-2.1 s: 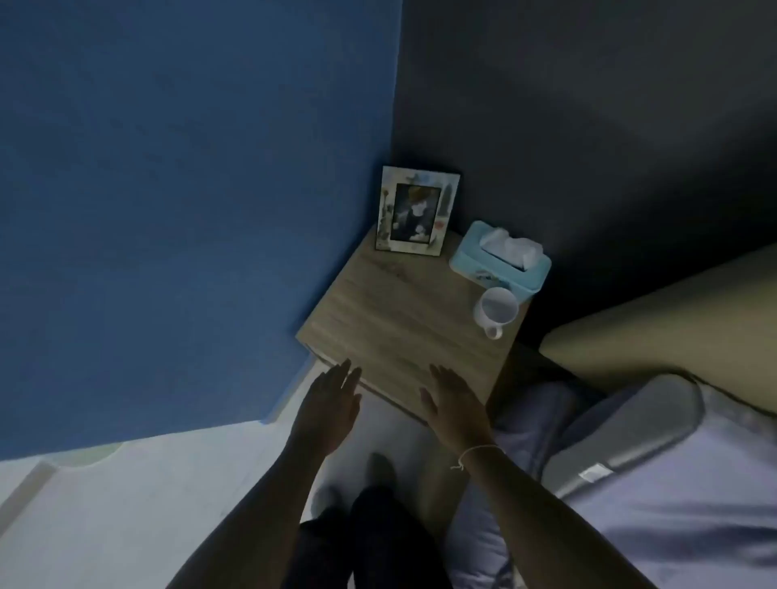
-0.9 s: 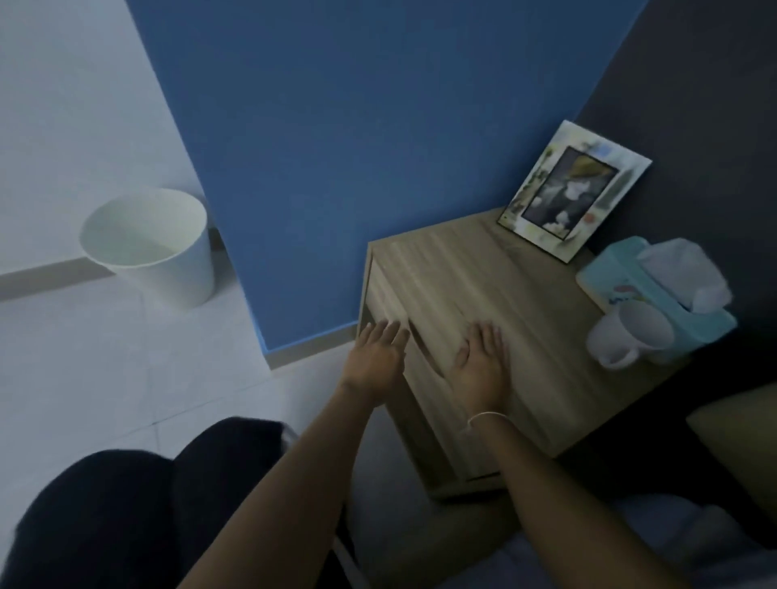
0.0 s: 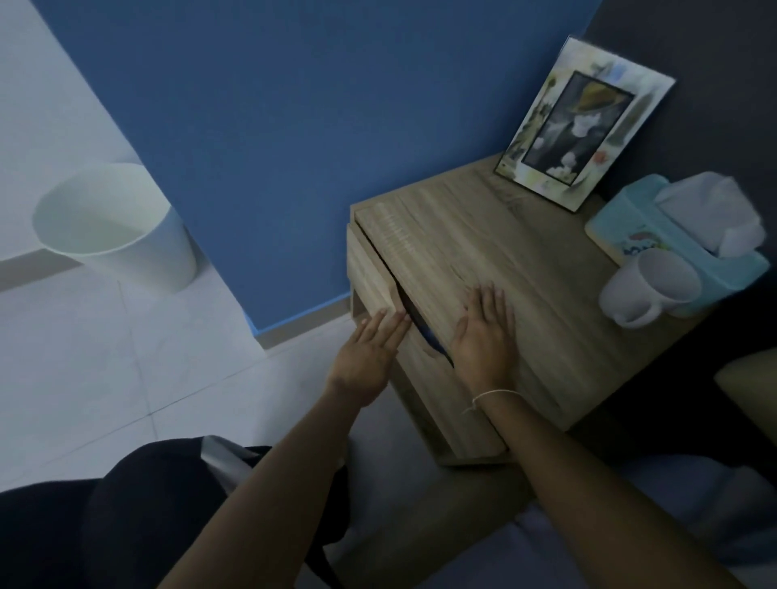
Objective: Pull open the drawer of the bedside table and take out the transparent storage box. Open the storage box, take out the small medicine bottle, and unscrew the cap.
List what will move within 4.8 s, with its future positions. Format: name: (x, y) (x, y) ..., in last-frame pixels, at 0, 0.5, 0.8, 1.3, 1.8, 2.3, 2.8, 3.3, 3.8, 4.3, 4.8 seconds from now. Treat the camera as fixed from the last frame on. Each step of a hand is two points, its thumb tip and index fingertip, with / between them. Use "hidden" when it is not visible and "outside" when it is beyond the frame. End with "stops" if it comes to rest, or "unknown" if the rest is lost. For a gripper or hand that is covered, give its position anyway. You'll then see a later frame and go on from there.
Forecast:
wooden drawer: (415, 358) (397, 365) (394, 365) (381, 372) (378, 373) (379, 380) stops
transparent storage box with blue handle: hidden (356, 406) (356, 406) (356, 406) (356, 406) (356, 406) (349, 385) (344, 371) (360, 298) (477, 232) (501, 209)
left hand: (388, 347)/(406, 310) (364, 329)/(355, 294) (359, 322)/(345, 280) (313, 334)/(305, 295) (281, 351)/(279, 308) (330, 334)/(318, 292) (359, 338)/(339, 299) (357, 315)/(338, 292) (346, 229)/(308, 207) (432, 208)/(392, 194) (431, 249)/(425, 198)
right hand: (469, 315)/(479, 291) (458, 312)/(465, 279) (454, 309)/(463, 280) (454, 309)/(462, 281) (456, 311)/(462, 279) (391, 353)/(403, 315) (346, 415)/(412, 370) (349, 401)/(396, 369) (375, 318)/(407, 300) (481, 256)/(504, 240) (483, 278)/(524, 242)

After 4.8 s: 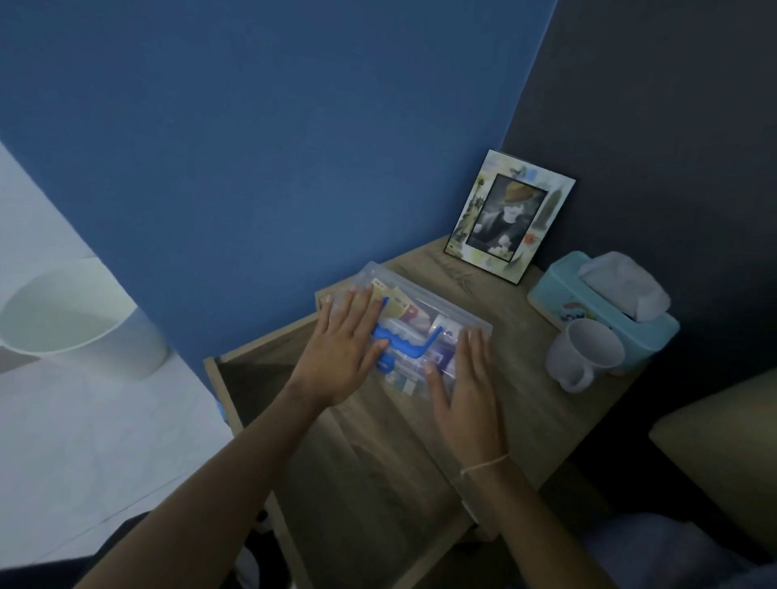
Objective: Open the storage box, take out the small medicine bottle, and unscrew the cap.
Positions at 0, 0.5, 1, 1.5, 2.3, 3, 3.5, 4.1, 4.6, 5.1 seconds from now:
transparent storage box with blue handle: (416, 332) (401, 308) (414, 311) (418, 287) (420, 292) (413, 286) (409, 289) (415, 290) (418, 283) (430, 302)
left hand: (383, 338)/(376, 293) (381, 319)/(370, 278) (402, 328)/(389, 284) (391, 297)/(388, 260) (383, 296)/(374, 258) (401, 301)/(398, 319) (386, 326)/(387, 322) (365, 278)/(348, 228) (375, 246)/(374, 220) (386, 265)/(382, 241)
right hand: (430, 363)/(464, 326) (414, 341)/(448, 304) (433, 348)/(467, 305) (431, 325)/(470, 283) (438, 325)/(466, 284) (443, 322)/(464, 282) (442, 321)/(462, 286) (480, 284)/(500, 269) (473, 259)/(503, 242) (484, 270)/(498, 261)

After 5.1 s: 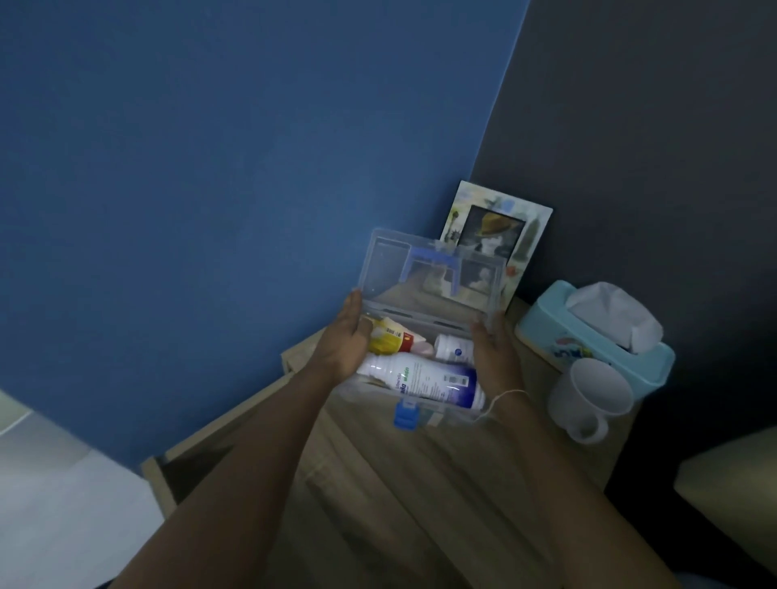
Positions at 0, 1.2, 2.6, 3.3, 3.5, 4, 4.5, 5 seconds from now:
left hand: (363, 317)/(356, 289) (366, 363)/(352, 323) (444, 502)/(450, 476) (472, 499)/(470, 477) (473, 498)/(464, 473) (483, 499)/(470, 478) (474, 491)/(475, 468) (485, 475)/(461, 465)
right hand: (475, 315)/(486, 302) (407, 351)/(428, 340) (459, 502)/(466, 467) (457, 496)/(464, 473) (456, 494)/(461, 474) (456, 497)/(468, 484) (459, 496)/(470, 481) (462, 492)/(473, 490)

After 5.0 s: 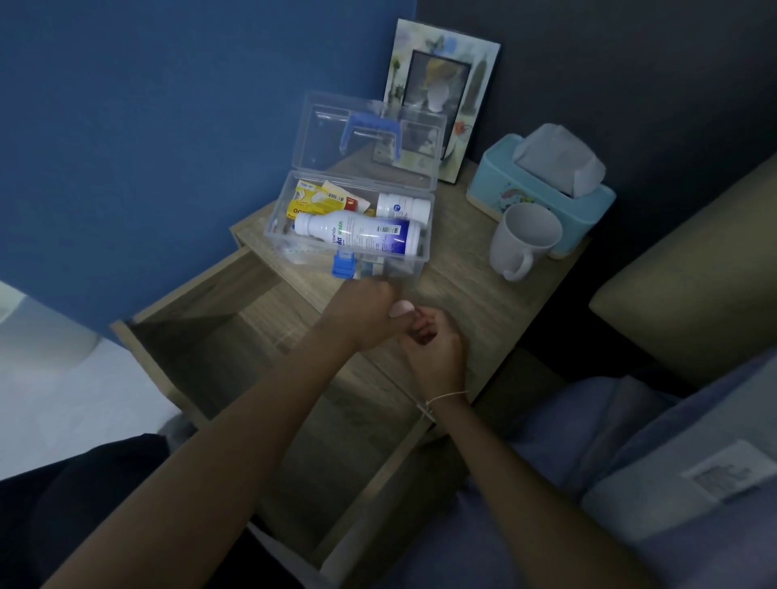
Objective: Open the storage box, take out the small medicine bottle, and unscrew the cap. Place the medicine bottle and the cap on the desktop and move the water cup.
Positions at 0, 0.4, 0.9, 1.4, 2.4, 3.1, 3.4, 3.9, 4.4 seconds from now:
small clear medicine bottle: (408, 324) (410, 324) (410, 322) (441, 321) (436, 334) stops
pink bottle cap: (402, 310) (404, 310) (402, 289) (382, 307) (406, 326) stops
white mug: (524, 239) (524, 239) (524, 239) (524, 239) (524, 239) (523, 240) (522, 238) (518, 243) (483, 282)
left hand: (415, 304)/(397, 302) (414, 310)/(407, 301) (408, 280)/(393, 282) (391, 319)/(381, 297) (407, 337)/(408, 315) (405, 288)/(430, 244) (420, 289)/(430, 242) (410, 303)/(426, 245) (407, 303)/(427, 245)
right hand: (397, 322)/(407, 320) (395, 327)/(409, 320) (396, 325)/(407, 320) (427, 330)/(441, 311) (427, 343)/(441, 325) (501, 268)/(537, 255) (507, 263)/(520, 268) (517, 260)/(509, 276) (485, 307)/(486, 320)

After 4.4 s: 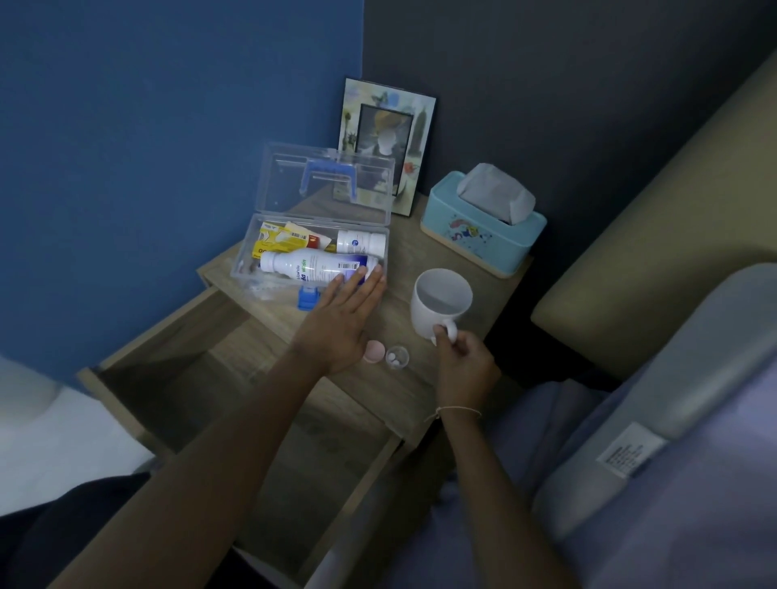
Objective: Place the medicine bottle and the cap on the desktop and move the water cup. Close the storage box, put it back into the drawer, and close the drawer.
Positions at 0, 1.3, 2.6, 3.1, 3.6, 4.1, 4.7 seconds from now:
white mug: (439, 304) (424, 319) stops
left hand: (370, 329)/(384, 275) (306, 272)/(293, 232) (206, 181)/(254, 207) (273, 247)/(240, 223) (246, 272)/(215, 267) (285, 309)/(288, 298) (291, 284)/(280, 299)
right hand: (440, 327)/(442, 339) (363, 275)/(389, 239) (381, 185)/(376, 203) (341, 269)/(372, 223) (334, 271)/(364, 226) (330, 265)/(340, 229) (328, 263)/(338, 227)

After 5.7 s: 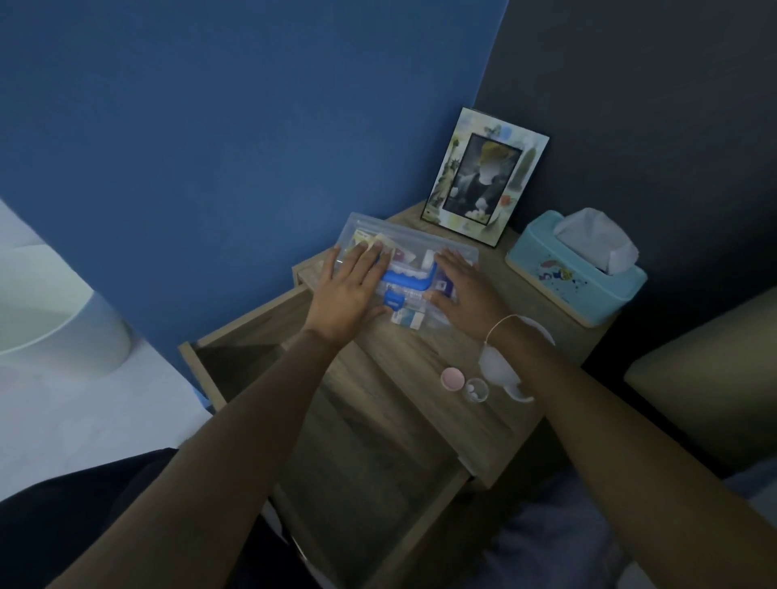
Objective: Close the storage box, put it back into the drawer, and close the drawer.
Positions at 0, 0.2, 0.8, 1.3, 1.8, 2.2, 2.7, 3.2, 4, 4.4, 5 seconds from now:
wooden drawer: (333, 435) (333, 435) (333, 435) (333, 435) (333, 435) (333, 435) (333, 435) (333, 435) (346, 434) (341, 433) (357, 418)
transparent storage box with blue handle: (403, 273) (403, 270) (384, 270) (247, 436) (229, 528) (274, 444) (283, 417) (286, 423) (271, 454) stops
left hand: (386, 305)/(382, 253) (395, 301)/(381, 244) (350, 241)/(338, 242) (247, 279)/(240, 275) (248, 344)/(241, 328) (296, 376)/(280, 358) (308, 378)/(287, 330) (318, 398)/(296, 346) (243, 371)/(199, 341) (244, 374)/(199, 355) (271, 368)/(236, 338)
right hand: (427, 290)/(437, 251) (428, 284)/(436, 252) (451, 264)/(461, 267) (355, 324)/(362, 314) (336, 418)/(361, 395) (334, 434)/(357, 412) (337, 435)/(383, 396) (327, 437)/(356, 397) (366, 330)/(375, 298) (366, 335)/(375, 306) (365, 335)/(374, 305)

